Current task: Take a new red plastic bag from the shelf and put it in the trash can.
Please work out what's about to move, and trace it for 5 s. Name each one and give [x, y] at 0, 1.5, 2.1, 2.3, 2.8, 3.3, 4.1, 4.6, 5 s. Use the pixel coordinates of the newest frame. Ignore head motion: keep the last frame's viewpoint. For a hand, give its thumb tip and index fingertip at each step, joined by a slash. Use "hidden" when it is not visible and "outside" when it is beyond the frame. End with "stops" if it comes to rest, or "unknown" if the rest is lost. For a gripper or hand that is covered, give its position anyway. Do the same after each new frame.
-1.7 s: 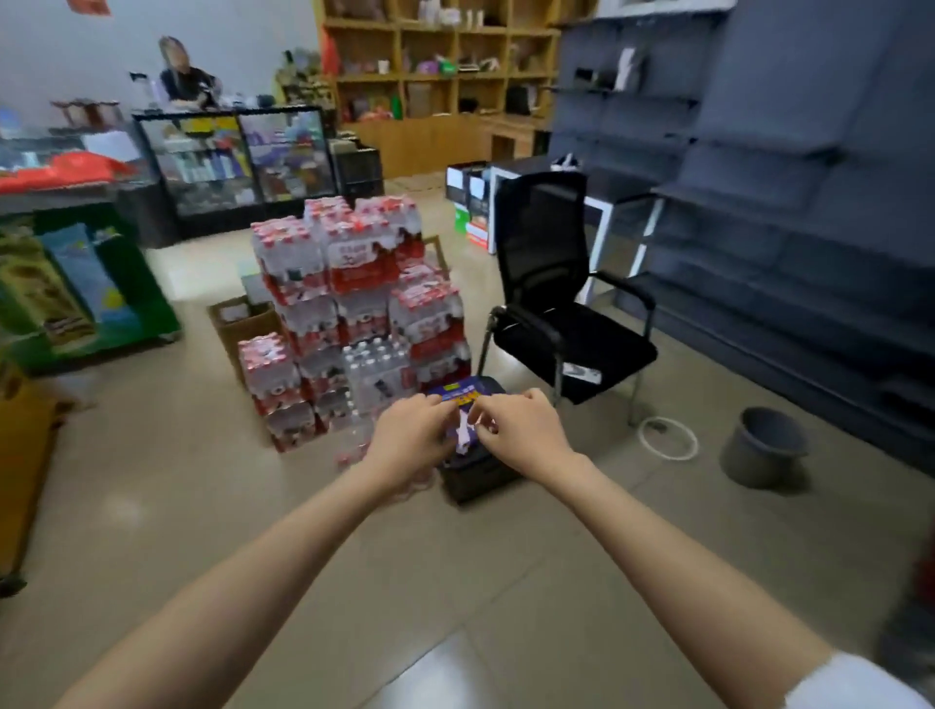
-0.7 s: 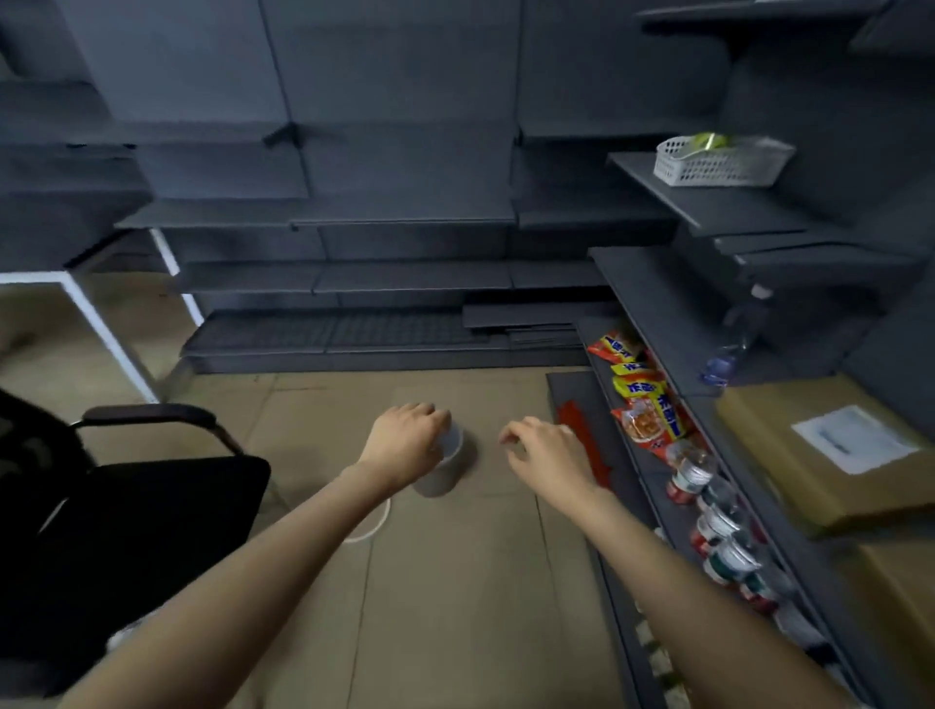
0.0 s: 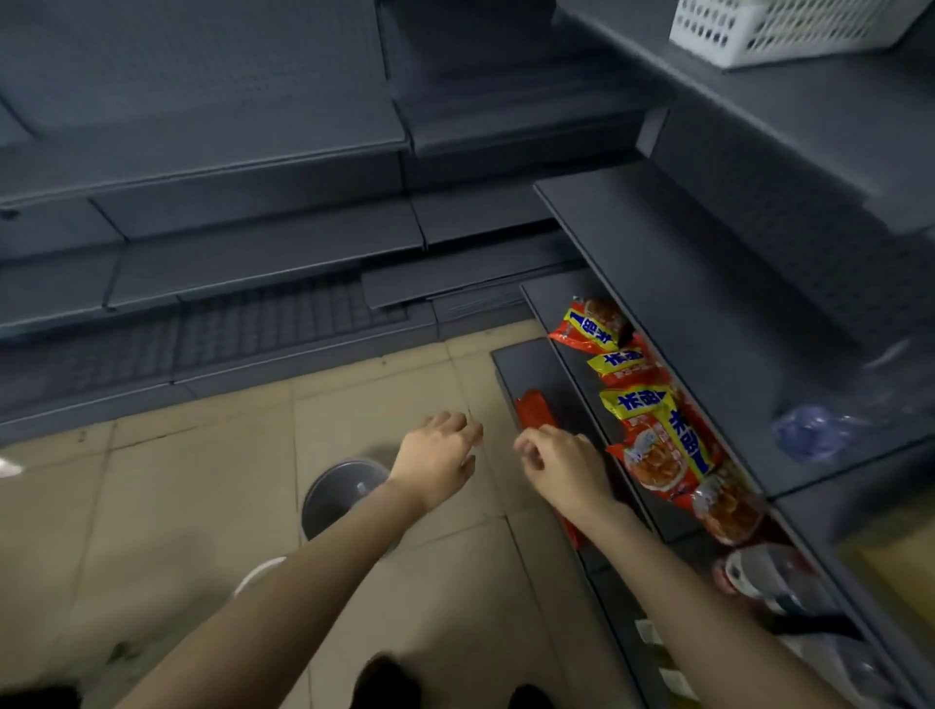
red plastic bag: [544, 431] [566, 448] [472, 383] [425, 366] [351, 386] [371, 400] [365, 452] [367, 471] [372, 478]
left hand: [471, 451]/[475, 433] [523, 490]/[529, 475] [425, 460]/[424, 456] [383, 455]/[382, 453] [323, 485]/[320, 484] [356, 481]/[351, 483] [339, 505]/[331, 498] [342, 477]/[342, 471] [343, 497]/[339, 491]
right hand: [525, 457]/[515, 446] [558, 477]/[552, 467] [440, 448]/[433, 449] [395, 449]/[389, 445] [325, 473]/[320, 478] [360, 469]/[352, 476] [350, 480]/[331, 476] [373, 476]/[364, 469] [350, 512]/[355, 493]

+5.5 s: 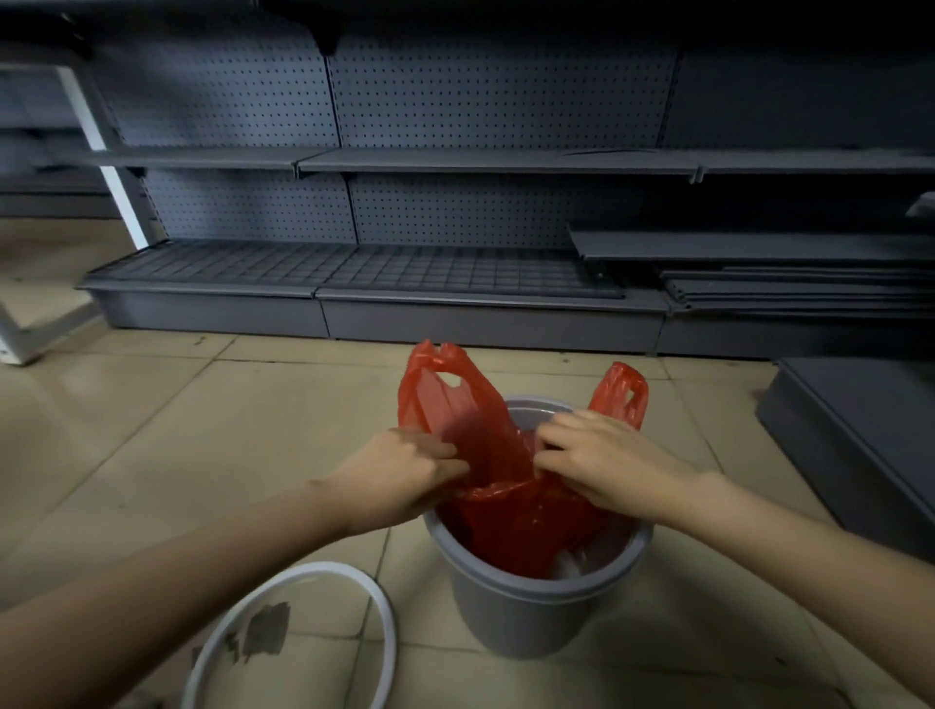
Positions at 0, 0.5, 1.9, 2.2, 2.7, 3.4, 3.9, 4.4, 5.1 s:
red plastic bag: [508, 490] [510, 488] [567, 460] [565, 456] [561, 454] [562, 455] [566, 461] [572, 462] [561, 494]
left hand: [463, 491]/[459, 485] [496, 533]/[506, 525] [519, 416]/[533, 415] [508, 422]/[535, 394] [515, 454]/[519, 377] [504, 446]/[480, 402] [524, 466]/[516, 428] [492, 477]/[497, 469] [497, 568]/[494, 574]
right hand: [563, 479]/[544, 476] [563, 611]/[564, 591] [590, 421]/[581, 418] [590, 431]/[598, 420] [601, 424]/[599, 372] [625, 405]/[632, 394] [596, 470]/[583, 427] [636, 507]/[632, 506] [676, 570]/[655, 571]

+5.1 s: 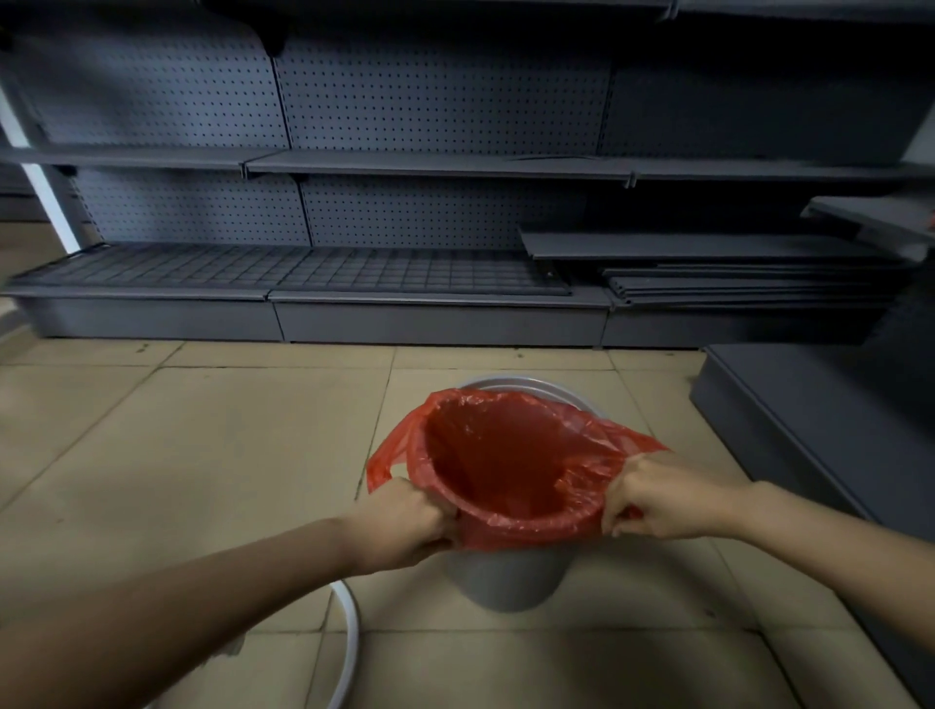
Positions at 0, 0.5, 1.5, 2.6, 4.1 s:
red plastic bag: [508, 468] [520, 475] [521, 484] [514, 505] [525, 464]
left hand: [451, 539]/[450, 546] [467, 398]/[458, 399] [451, 391]/[443, 394] [447, 403]/[448, 410] [505, 463]/[493, 436]
right hand: [609, 527]/[593, 531] [597, 393]/[594, 394] [564, 403]/[577, 437] [578, 420]/[574, 421] [607, 466]/[600, 443]

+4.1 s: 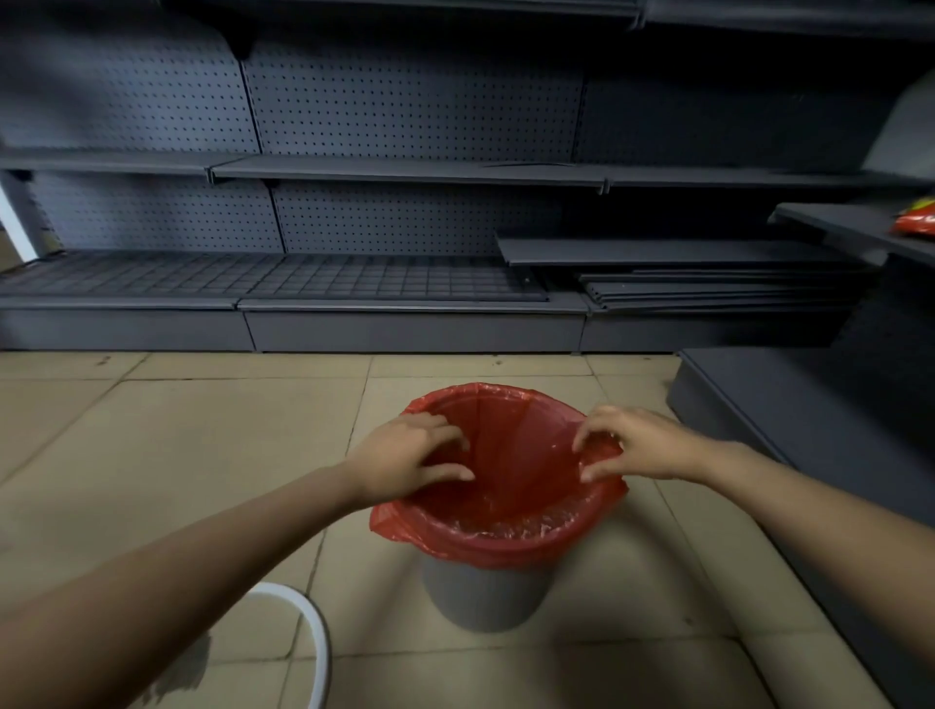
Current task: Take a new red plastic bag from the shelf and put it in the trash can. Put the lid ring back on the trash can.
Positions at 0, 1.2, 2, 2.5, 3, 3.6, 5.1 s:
white plastic lid ring: [256, 665] [256, 665] [218, 650] [289, 416] [486, 444] [490, 463] [483, 449]
left hand: [474, 478]/[463, 449] [122, 698]/[96, 674] outside [128, 431]/[145, 400] [397, 429]/[390, 403] [409, 451]/[396, 451] [452, 433]/[417, 390]
right hand: [579, 477]/[573, 454] [242, 593]/[221, 570] [282, 601]/[270, 583] [369, 420]/[364, 384] [587, 444]/[584, 417] [585, 451]/[584, 435] [528, 445]/[537, 397]

